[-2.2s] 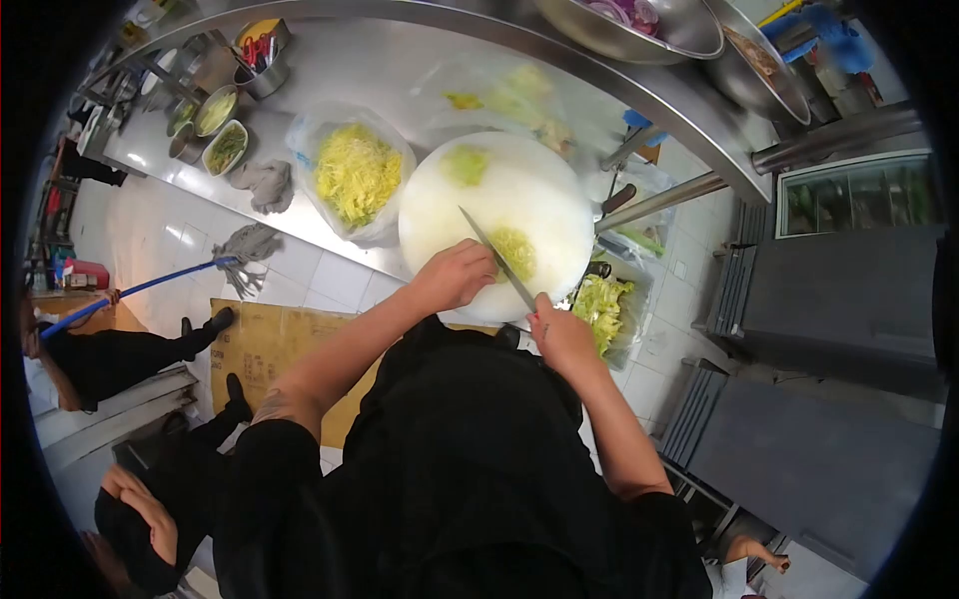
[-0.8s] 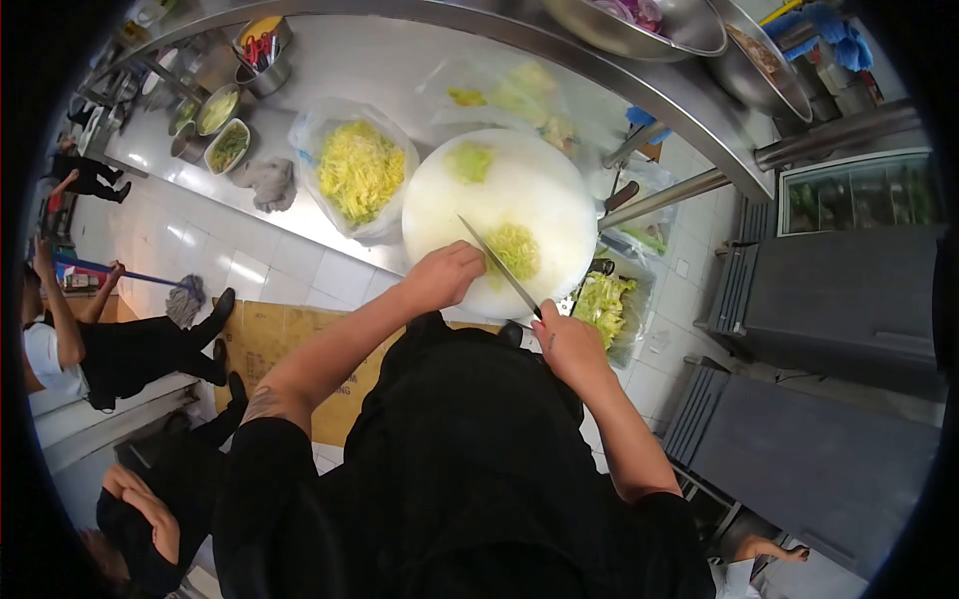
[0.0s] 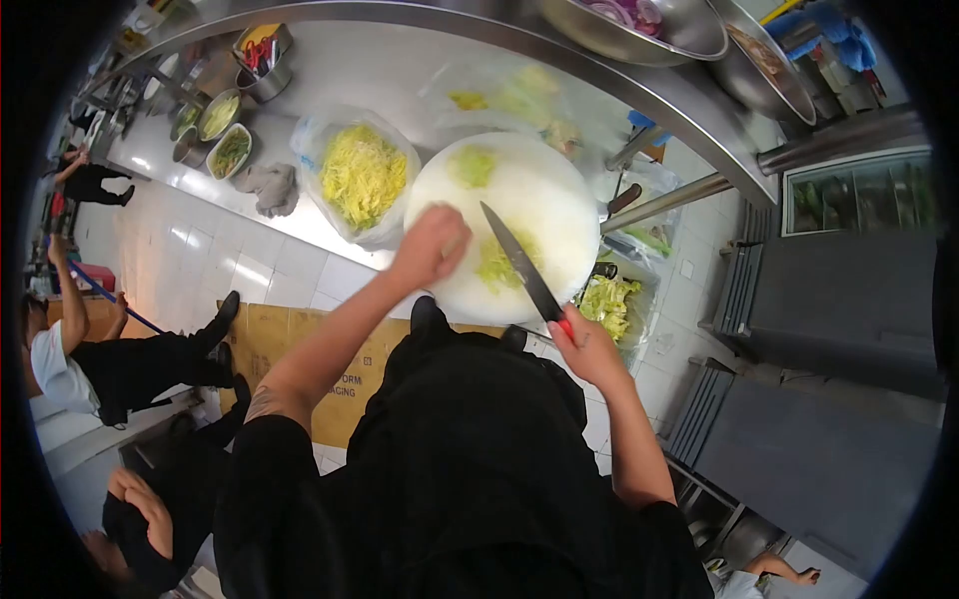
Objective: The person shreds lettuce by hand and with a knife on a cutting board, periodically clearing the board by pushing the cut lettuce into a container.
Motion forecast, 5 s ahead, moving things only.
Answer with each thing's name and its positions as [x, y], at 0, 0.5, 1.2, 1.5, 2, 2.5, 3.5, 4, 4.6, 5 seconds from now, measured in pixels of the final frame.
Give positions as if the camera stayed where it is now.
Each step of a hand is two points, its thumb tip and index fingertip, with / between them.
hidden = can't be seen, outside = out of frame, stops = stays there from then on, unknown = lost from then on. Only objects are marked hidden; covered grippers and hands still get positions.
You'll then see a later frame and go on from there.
red-handled chef's knife: [533, 282] [538, 289] [534, 290] [554, 278] [597, 287] [542, 280] [524, 278] [522, 285] [512, 275] [514, 282]
small lettuce wedge: [472, 166] [462, 197] [489, 280] [494, 264] [495, 270] [496, 276] [493, 279] stops
left hand: [460, 245]/[463, 237] [465, 217]/[480, 185] [482, 284]/[495, 278] [502, 277]/[513, 250] [551, 277]/[552, 216] [482, 257]/[499, 253] [480, 278]/[503, 274] [487, 279]/[496, 277] [487, 279]/[490, 275] [483, 278]/[486, 275]
right hand: [550, 327]/[563, 326] [553, 328]/[564, 334] [559, 334]/[568, 331] [562, 325]/[574, 326] [591, 332]/[597, 334] [562, 325]/[570, 320] [545, 321]/[555, 317] [541, 323]/[551, 318] stops

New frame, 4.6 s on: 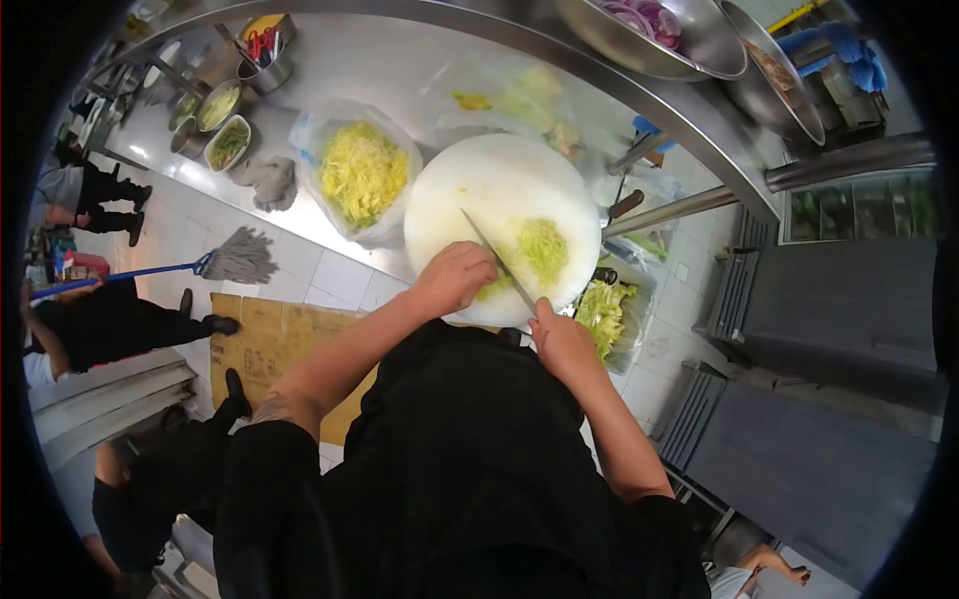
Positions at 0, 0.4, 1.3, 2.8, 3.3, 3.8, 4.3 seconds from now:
red-handled chef's knife: [512, 279] [515, 286] [509, 281] [504, 289] [498, 288] [492, 291] [487, 295]
small lettuce wedge: [490, 282] [489, 280] [487, 280] [479, 277] [476, 280] [469, 281] hidden
left hand: [488, 282]/[491, 279] [483, 281]/[487, 278] [483, 289]/[486, 277] [472, 290]/[472, 284] [470, 293]/[469, 288] [461, 292]/[462, 288] [458, 293]/[459, 291]
right hand: [534, 326]/[545, 319] [533, 331]/[544, 324] [530, 323]/[543, 320] [525, 332]/[538, 326] [520, 334]/[534, 326] [515, 330]/[528, 324] [508, 336]/[522, 331]

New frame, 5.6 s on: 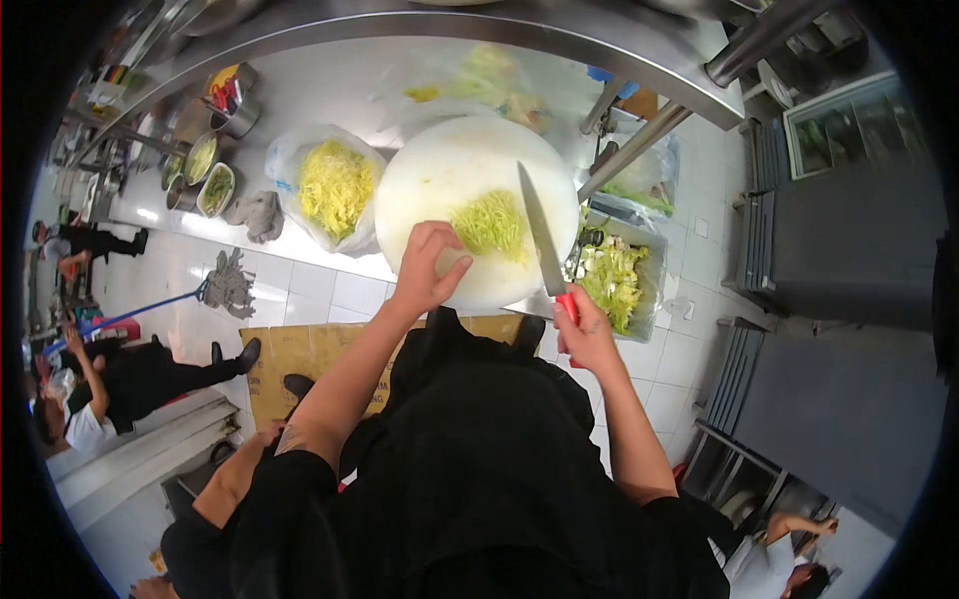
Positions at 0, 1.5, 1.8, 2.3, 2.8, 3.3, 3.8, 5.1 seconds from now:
red-handled chef's knife: [548, 264] [408, 275] [594, 336] [645, 332] [615, 343] [573, 378] [573, 343] [540, 249]
clear plastic bag of lettuce heads: [472, 85] [472, 85] [472, 85] [472, 85] [491, 105] [502, 114] [497, 117] [450, 100]
left hand: [466, 263]/[460, 240] [299, 166]/[286, 150] [281, 208]/[292, 188] [337, 270]/[338, 264] [447, 72]/[448, 63] [483, 83]/[484, 68] [492, 69]/[492, 49] [460, 214]/[433, 159]
right hand: [554, 302]/[554, 296] [413, 321]/[423, 307] [567, 368]/[577, 359] [628, 358]/[627, 364] [585, 386]/[591, 383] [535, 410]/[546, 409] [539, 393]/[554, 391] [546, 293]/[552, 276]

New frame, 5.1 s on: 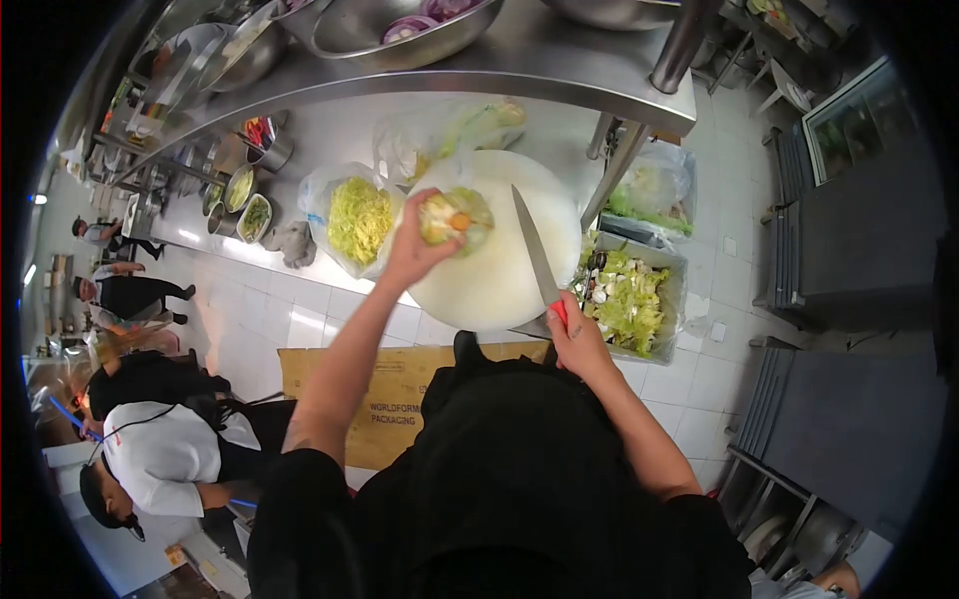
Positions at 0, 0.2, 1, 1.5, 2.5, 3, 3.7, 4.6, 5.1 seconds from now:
red-handled chef's knife: [542, 273] [519, 251] [489, 283] [552, 312] [571, 309] [549, 322] [524, 304] [516, 291] [511, 287]
lettuce head, trimmed to a half: [454, 222] [466, 235] [467, 236] [495, 219] [524, 215] [492, 254] [490, 251] [488, 248] [481, 246]
lettuce half: hidden hidden hidden [436, 218] [440, 170] stops
lettuce core piece: hidden hidden hidden hidden hidden hidden hidden [498, 263] [485, 245]
left hand: [463, 242]/[438, 193] [457, 251]/[438, 210] [444, 258]/[427, 226] [429, 224]/[413, 198] [525, 225]/[496, 191] [486, 253]/[470, 234] [480, 248]/[471, 229] [471, 240]/[474, 218] [484, 249]/[476, 240]
right hand: [548, 315]/[556, 299] [529, 303]/[543, 291] [506, 325]/[521, 326] [569, 372]/[581, 368] [575, 359]/[584, 348] [563, 376]/[569, 355] [536, 358]/[543, 345] [525, 342]/[535, 335] [518, 338]/[528, 329]

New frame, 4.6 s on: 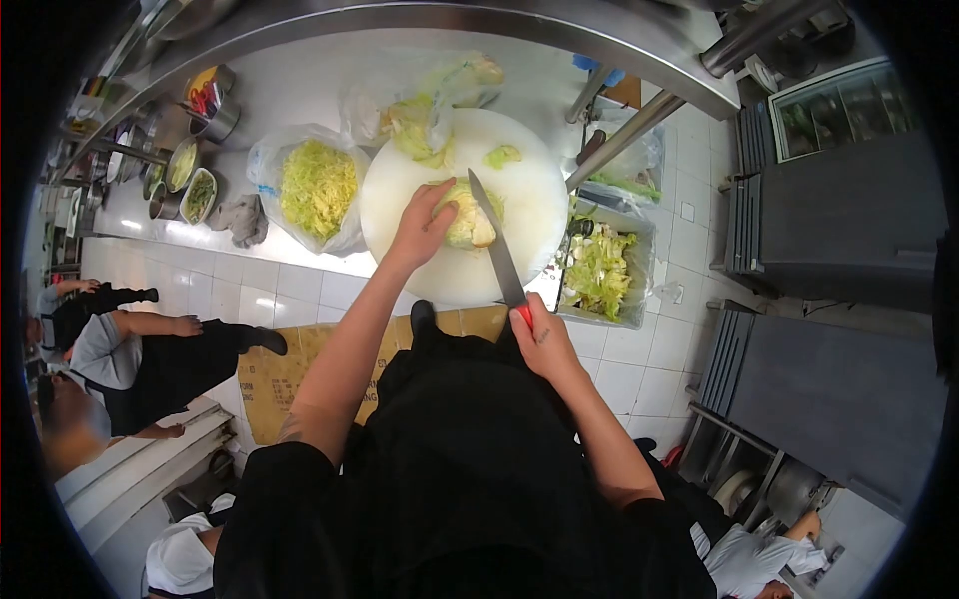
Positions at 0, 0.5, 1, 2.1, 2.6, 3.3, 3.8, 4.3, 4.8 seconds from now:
red-handled chef's knife: [502, 261] [496, 257] [550, 264] [505, 268] [556, 222] [543, 260] stops
lettuce head, trimmed to a half: [469, 214] [468, 213] [464, 214] [349, 198] [416, 218] [448, 196] [446, 230] [464, 227] [466, 227]
lettuce core piece: [479, 231] [466, 211] [629, 215] hidden hidden hidden hidden hidden hidden
left hand: [451, 206]/[453, 182] [471, 216]/[462, 206] [438, 150]/[431, 145] [329, 202]/[355, 188] [402, 218]/[402, 195] [431, 217]/[435, 170] [435, 230]/[427, 206] [474, 222]/[475, 211] [458, 234]/[465, 207]
right hand: [515, 315]/[523, 307] [508, 311]/[516, 301] [551, 321]/[556, 312] [507, 316]/[515, 302] [551, 268]/[561, 254] [547, 308]/[557, 301] stops

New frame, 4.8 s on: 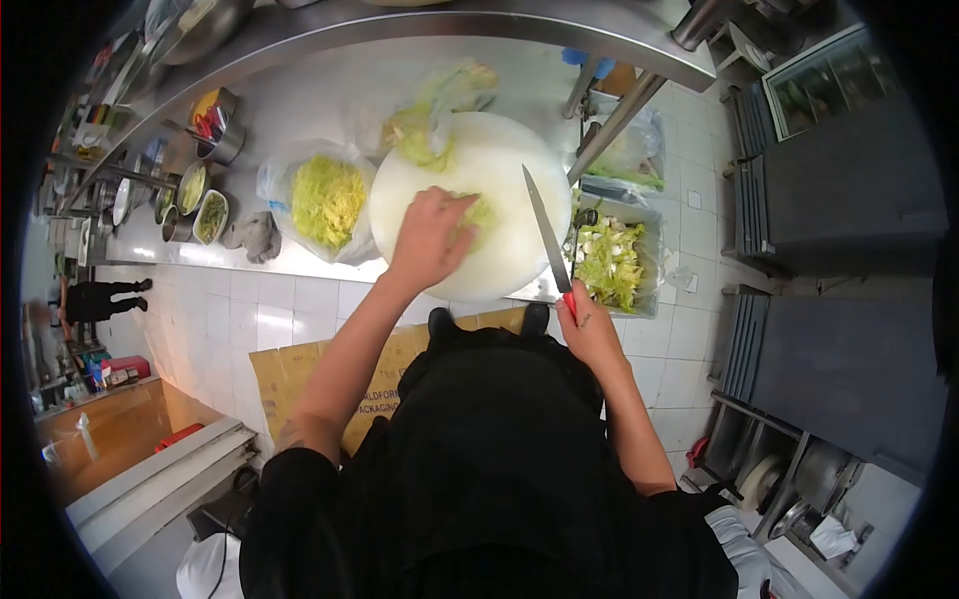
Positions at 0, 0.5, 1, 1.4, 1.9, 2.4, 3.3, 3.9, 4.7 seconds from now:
red-handled chef's knife: [553, 250] [553, 252] [548, 250] [511, 233] [520, 254] [535, 277] [584, 262] [606, 253] [524, 257]
lettuce head, trimmed to a half: [472, 223] [460, 222] [463, 230] [465, 238] [472, 235] [438, 231] [472, 237] [498, 242] [467, 233]
left hand: [465, 231]/[469, 204] [435, 237]/[433, 226] [523, 220]/[488, 160] [458, 264]/[457, 226] [472, 262]/[466, 234] [448, 267]/[428, 199] [531, 271]/[542, 201] [509, 232]/[522, 204] [460, 249]/[473, 233]
right hand: [560, 301]/[570, 296] [559, 301]/[569, 295] [564, 300]/[573, 292] [545, 281]/[543, 259] [546, 309]/[549, 289] [554, 326]/[558, 316] [594, 313]/[598, 303] [624, 305]/[627, 295] [553, 295]/[560, 287]

